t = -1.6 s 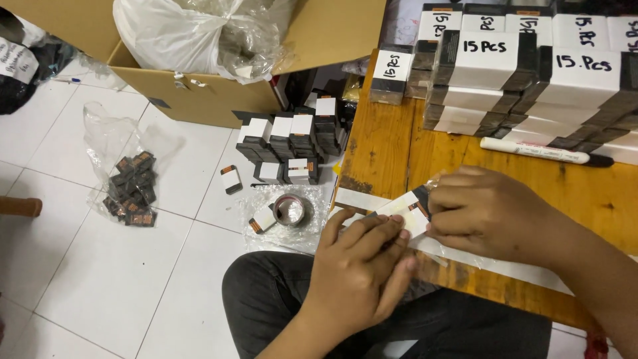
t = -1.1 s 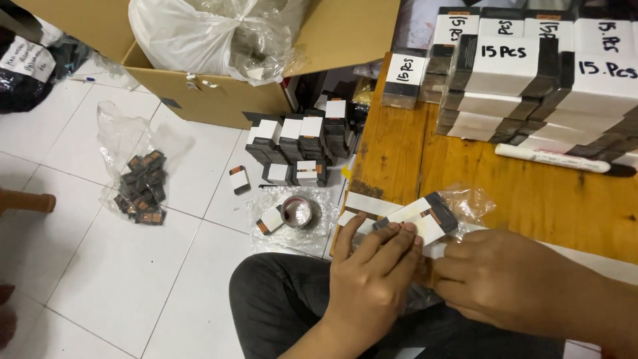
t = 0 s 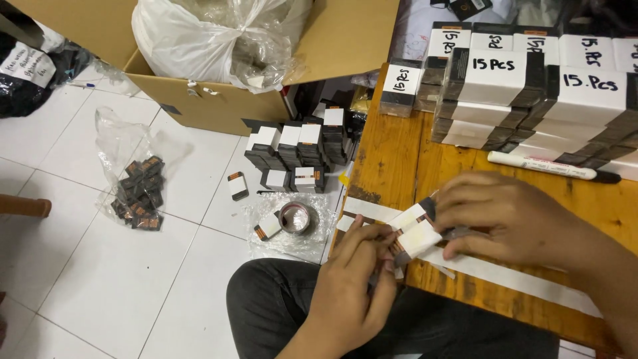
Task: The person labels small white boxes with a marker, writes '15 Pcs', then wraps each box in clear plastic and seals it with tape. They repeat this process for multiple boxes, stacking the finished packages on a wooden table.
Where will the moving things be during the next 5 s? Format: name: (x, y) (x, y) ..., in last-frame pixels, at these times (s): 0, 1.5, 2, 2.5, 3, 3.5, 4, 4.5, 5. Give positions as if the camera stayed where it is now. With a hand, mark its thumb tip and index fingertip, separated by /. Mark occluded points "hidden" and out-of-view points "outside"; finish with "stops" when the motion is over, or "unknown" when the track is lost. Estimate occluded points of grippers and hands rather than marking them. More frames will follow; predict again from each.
left hand: (388, 263)/(392, 256) (378, 267)/(388, 273) (373, 264)/(377, 273) (372, 275)/(351, 251) (389, 231)/(388, 216) (400, 236)/(389, 222) (409, 240)/(403, 250) (421, 257)/(396, 252) (401, 262)/(398, 269)
right hand: (442, 259)/(433, 234) (451, 219)/(451, 223) (461, 199)/(454, 184) (407, 229)/(402, 204) (413, 215)/(402, 209) (421, 244)/(420, 215) (431, 258)/(423, 228) (430, 256)/(430, 242) (457, 252)/(456, 250)

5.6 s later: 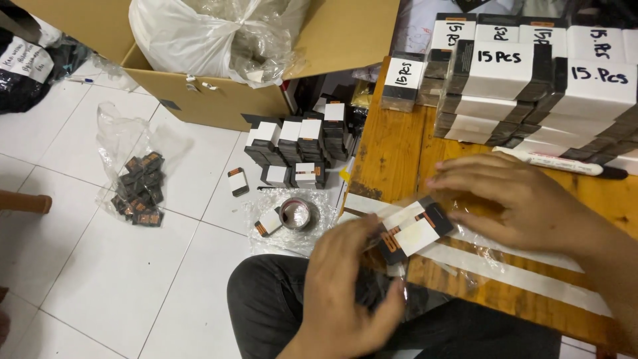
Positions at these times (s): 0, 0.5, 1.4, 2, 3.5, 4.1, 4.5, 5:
left hand: (398, 278)/(379, 223) (383, 236)/(387, 231) (385, 226)/(392, 222) (395, 246)/(404, 243) (428, 267)/(412, 274) (415, 257)/(421, 246) (406, 271)/(421, 250) (400, 268)/(399, 259)
right hand: (454, 218)/(429, 187) (450, 263)/(433, 201) (419, 265)/(417, 233) (428, 275)/(433, 223) (437, 251)/(453, 250) (439, 297)/(441, 293) (434, 257)/(426, 250) (425, 244)/(422, 221)

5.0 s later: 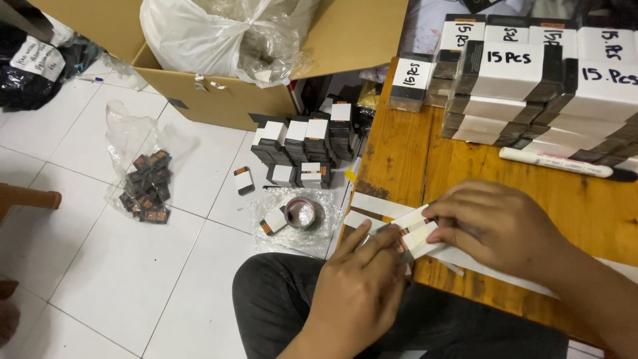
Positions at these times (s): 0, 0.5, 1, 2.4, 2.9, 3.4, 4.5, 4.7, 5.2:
left hand: (404, 265)/(403, 256) (395, 260)/(394, 259) (411, 278)/(368, 261) (384, 288)/(377, 274) (351, 294)/(354, 293) (417, 232)/(402, 235) (408, 224)/(397, 232) (456, 268)/(408, 212) (393, 234)/(394, 255)
right hand: (429, 242)/(426, 219) (442, 221)/(451, 214) (435, 213)/(447, 216) (433, 214)/(447, 216) (435, 213)/(448, 217) (432, 212)/(446, 218) (426, 240)/(430, 229) (431, 244)/(433, 231) (436, 247)/(436, 232)

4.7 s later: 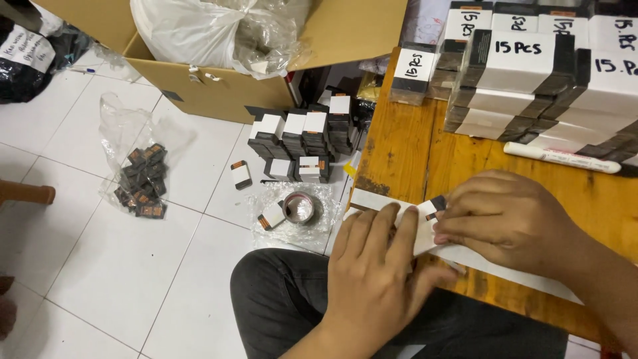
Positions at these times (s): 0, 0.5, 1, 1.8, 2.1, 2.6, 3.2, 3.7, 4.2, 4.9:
left hand: (463, 272)/(413, 212) (396, 235)/(397, 256) (396, 240)/(404, 248) (395, 241)/(377, 237) (395, 249)/(406, 228) (422, 267)/(412, 230) (422, 261)/(413, 228) (419, 255)/(411, 231) (422, 259)/(414, 229) (424, 260)/(419, 228)
right hand: (436, 244)/(438, 230) (440, 247)/(440, 231) (438, 249)/(442, 232) (447, 218)/(448, 211) (450, 215)/(442, 212) (511, 240)/(503, 232) (500, 196)/(494, 202) (537, 162)/(532, 149) outside outside

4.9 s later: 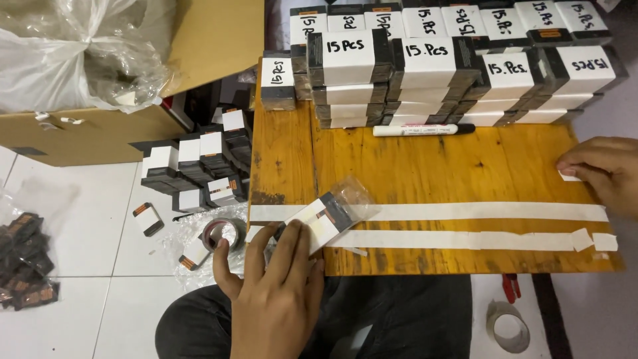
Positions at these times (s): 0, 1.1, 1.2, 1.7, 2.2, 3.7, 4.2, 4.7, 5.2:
black and white box in clear plastic wrap: (316, 224) (315, 226) (316, 225) (315, 229) (315, 225) (319, 223) (320, 224) (304, 230) (292, 233)
left hand: (317, 258)/(305, 229) (316, 256)/(305, 231) (317, 254)/(304, 230) (317, 259)/(304, 234) (322, 258)/(305, 230) (325, 253)/(308, 230) (325, 255)/(306, 232) (297, 261)/(293, 235) (263, 266)/(268, 241)
right hand: (566, 166)/(559, 163) (572, 160)/(558, 161) (571, 158)/(557, 157) (574, 161)/(566, 158) (570, 146)/(559, 162) (577, 158)/(561, 162) (595, 157)/(578, 163) (479, 215)/(483, 203) (309, 220)/(319, 225)

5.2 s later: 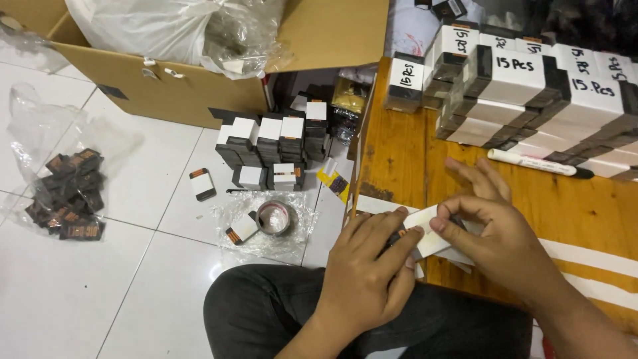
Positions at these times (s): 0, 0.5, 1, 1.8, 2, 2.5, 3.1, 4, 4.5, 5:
black and white box in clear plastic wrap: (427, 231) (423, 233) (426, 237) (444, 230) (493, 193) (461, 205) (473, 240) (494, 251) (498, 256) (481, 254)
left hand: (408, 256)/(420, 233) (403, 256)/(416, 234) (407, 257)/(412, 230) (440, 257)/(427, 224) (485, 214)/(486, 181) (445, 178)/(462, 194) (502, 261)/(479, 197) (517, 285)/(505, 274) (482, 257)/(501, 222) (465, 276)/(448, 240)
right hand: (433, 223)/(438, 230) (425, 220)/(428, 169) (426, 210)/(415, 179) (603, 176)/(581, 144) (633, 123)/(570, 123) (488, 194)/(460, 180) (485, 252)/(505, 194) (494, 253)/(495, 241) (490, 262)/(507, 242) (496, 251)/(493, 249)

